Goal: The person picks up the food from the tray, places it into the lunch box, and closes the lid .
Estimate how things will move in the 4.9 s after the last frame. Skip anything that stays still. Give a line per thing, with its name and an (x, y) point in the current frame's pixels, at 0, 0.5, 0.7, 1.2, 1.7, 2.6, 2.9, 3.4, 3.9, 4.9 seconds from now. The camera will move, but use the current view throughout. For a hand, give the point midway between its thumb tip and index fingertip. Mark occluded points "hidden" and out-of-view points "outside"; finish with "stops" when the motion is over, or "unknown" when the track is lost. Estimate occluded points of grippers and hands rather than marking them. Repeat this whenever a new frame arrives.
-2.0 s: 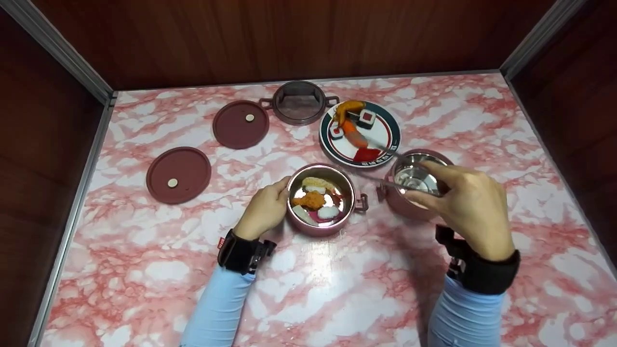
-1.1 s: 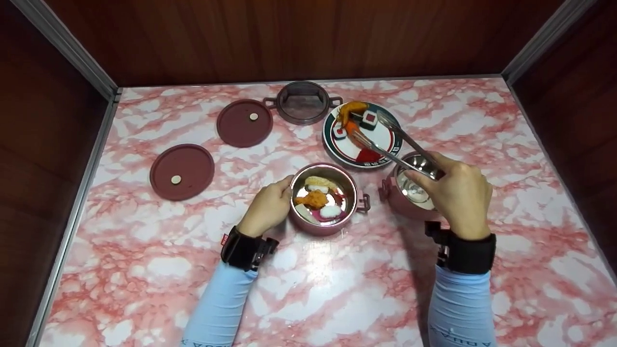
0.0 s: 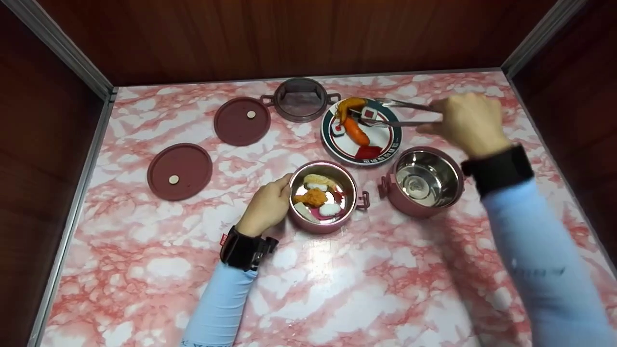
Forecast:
metal tongs: (403, 114) (396, 112) (398, 114) (415, 123) (414, 136) (375, 190) (373, 194) (368, 191) (367, 196) (373, 192)
sushi roll with red center: (368, 116) (368, 116) (368, 114) (383, 121) (379, 126) (337, 186) (337, 190) (339, 186) (336, 195) (338, 196)
right hand: (424, 119) (418, 115) (419, 117) (435, 129) (437, 145) (401, 194) (396, 196) (396, 192) (388, 196) (401, 198)

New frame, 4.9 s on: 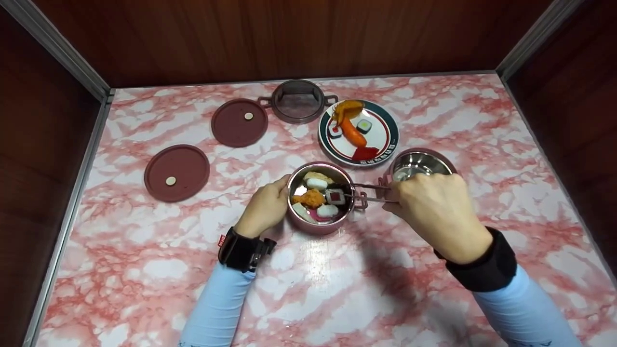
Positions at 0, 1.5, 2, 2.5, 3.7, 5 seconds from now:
metal tongs: (370, 193) (420, 147) (447, 145) (444, 149) (400, 124) (445, 155)
sushi roll with green center: (363, 126) (363, 126) (363, 126) (363, 126) (363, 126) (401, 129)
left hand: (295, 176) (295, 176) (297, 175) (296, 176) (296, 176) (323, 137)
right hand: (397, 199) (442, 160) (467, 158) (462, 158) (420, 132) (471, 164)

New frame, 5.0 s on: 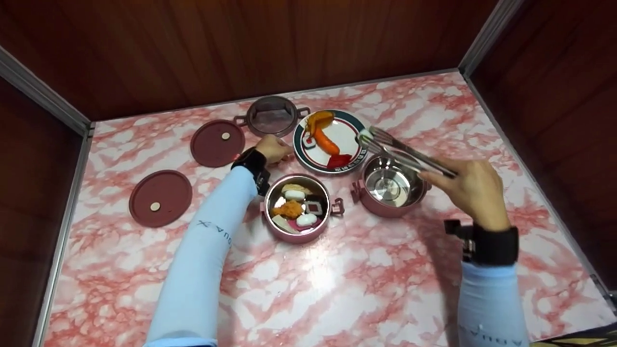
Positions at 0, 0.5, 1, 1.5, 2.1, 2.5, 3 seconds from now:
metal tongs: (407, 157) (427, 183) (433, 187) (429, 193) (427, 187) (419, 154) (375, 115)
sushi roll with green center: (364, 137) (383, 165) (389, 168) (383, 180) (376, 189) stops
right hand: (430, 164) (449, 191) (457, 197) (450, 201) (450, 192) (443, 164) (394, 122)

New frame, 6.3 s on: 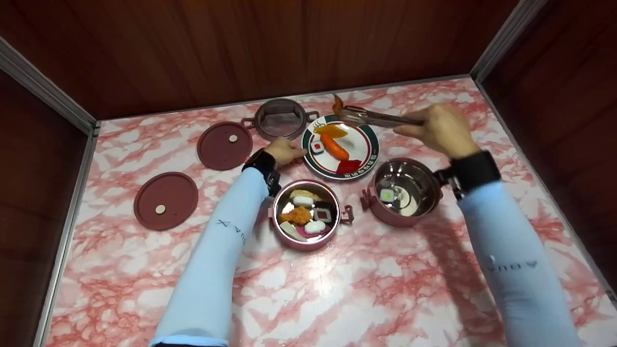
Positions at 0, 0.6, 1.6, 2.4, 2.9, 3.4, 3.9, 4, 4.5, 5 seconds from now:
metal tongs: (383, 118) (433, 158) (437, 190) (444, 190) (469, 181) (429, 156) (382, 142) (373, 140) (351, 139) (355, 143)
golden-brown chicken wing: (340, 107) (387, 132) (395, 181) stops
right hand: (400, 124) (459, 168) (464, 193) (470, 191) (484, 183) (449, 168) (400, 149) (393, 148) (374, 145) (375, 150)

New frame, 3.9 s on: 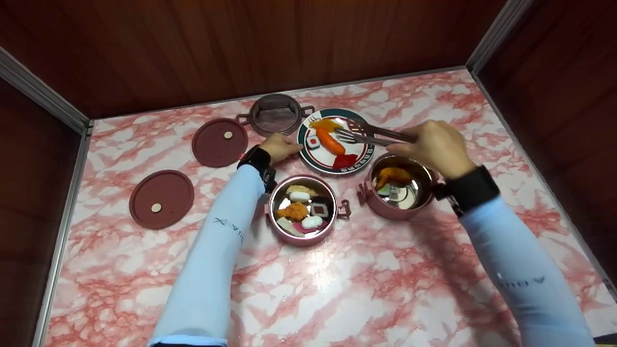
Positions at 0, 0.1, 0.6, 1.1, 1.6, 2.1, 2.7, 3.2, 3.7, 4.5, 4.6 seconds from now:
metal tongs: (378, 136) (369, 134) (346, 133) (350, 137) (351, 141) (356, 141) (431, 133) (451, 180) (442, 183) (457, 154) (457, 150)
orange sausage: (330, 143) (330, 143) (330, 143) (330, 143) (331, 142) (334, 140) (381, 125) (399, 189) (402, 198) stops
right hand: (396, 142) (388, 142) (369, 139) (371, 144) (374, 148) (380, 145) (452, 140) (480, 177) (464, 180) (481, 155) (480, 153)

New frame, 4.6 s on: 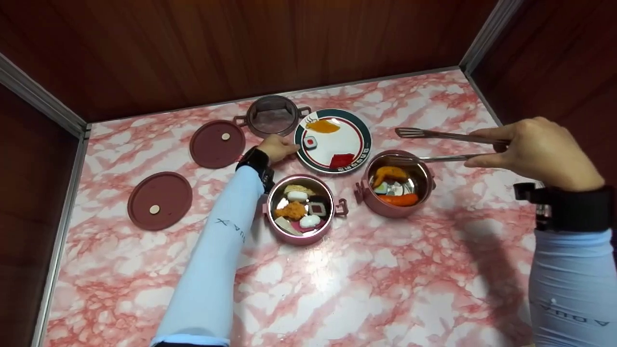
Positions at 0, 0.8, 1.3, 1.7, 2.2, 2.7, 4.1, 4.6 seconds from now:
metal tongs: (451, 147) (395, 148) (378, 147) (371, 149) (370, 147) (376, 142) (446, 176) (444, 176)
dark red meat slice: (341, 160) (341, 160) (341, 160) (341, 160) (342, 156) (344, 152) (401, 186) (398, 185)
right hand: (473, 149) (417, 148) (396, 144) (391, 147) (391, 145) (394, 142) (470, 176) (466, 176)

